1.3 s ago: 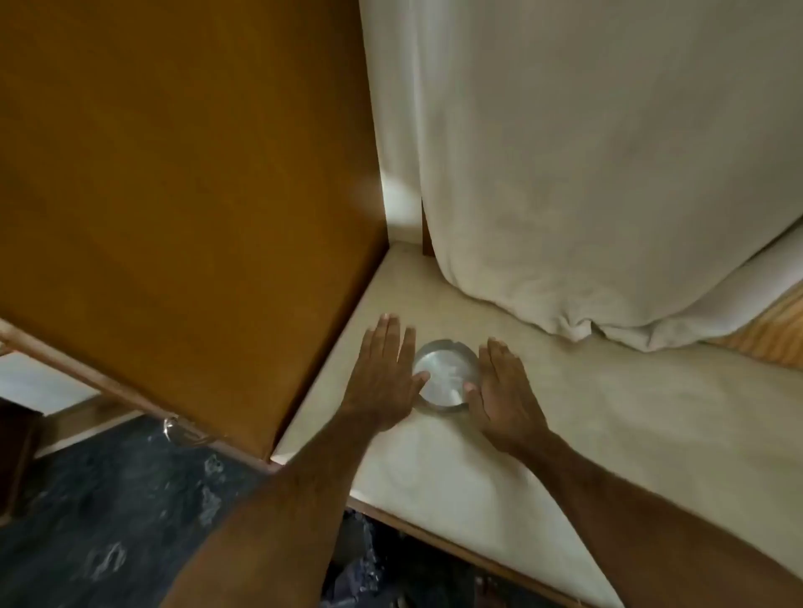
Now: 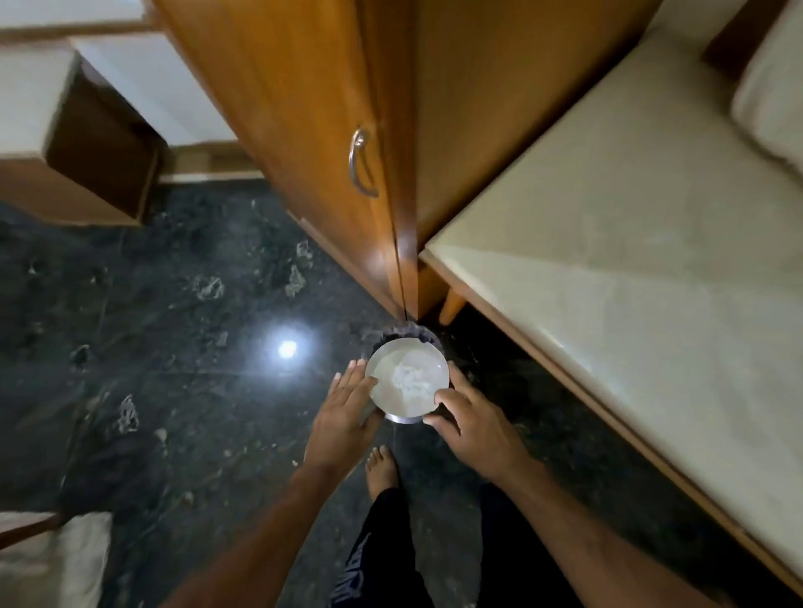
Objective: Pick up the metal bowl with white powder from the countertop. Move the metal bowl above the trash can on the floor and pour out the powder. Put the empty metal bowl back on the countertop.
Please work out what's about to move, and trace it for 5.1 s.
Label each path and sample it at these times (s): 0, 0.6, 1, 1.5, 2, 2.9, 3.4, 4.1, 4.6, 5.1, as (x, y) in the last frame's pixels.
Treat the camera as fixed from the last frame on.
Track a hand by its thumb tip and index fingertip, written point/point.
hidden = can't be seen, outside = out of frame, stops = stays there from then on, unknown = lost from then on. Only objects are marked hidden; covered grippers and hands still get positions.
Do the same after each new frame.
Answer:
small round metal bowl: (408, 380) (413, 359) (414, 356) (412, 354) (416, 355) (416, 357) (420, 358) (424, 356) (409, 339) (438, 277)
left hand: (382, 423)/(373, 387) (404, 364)/(397, 355) (394, 337)/(399, 356) (387, 342)/(398, 348) (387, 348)/(400, 351) (388, 350)/(401, 353) (392, 353)/(406, 355) (405, 346)/(409, 357) (417, 375)/(386, 317) (450, 351)/(396, 224)
right hand: (425, 426)/(436, 409) (425, 368)/(433, 351) (421, 346)/(427, 344) (416, 359)/(431, 338) (386, 400)/(402, 352) (392, 381)/(402, 343) (388, 394)/(403, 350) (432, 341)/(431, 351) (428, 334)/(427, 309) (497, 301)/(482, 218)

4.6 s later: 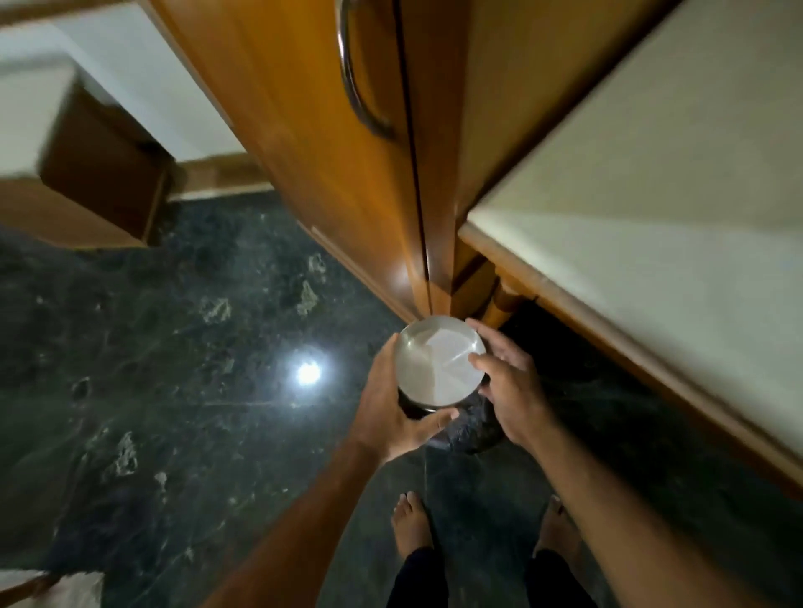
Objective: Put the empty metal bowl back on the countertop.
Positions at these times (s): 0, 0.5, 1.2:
small round metal bowl: (440, 362) (519, 216) outside
left hand: (455, 413)/(408, 333) (557, 393)/(418, 120) outside
right hand: (468, 354)/(464, 320) (710, 256)/(620, 74) outside

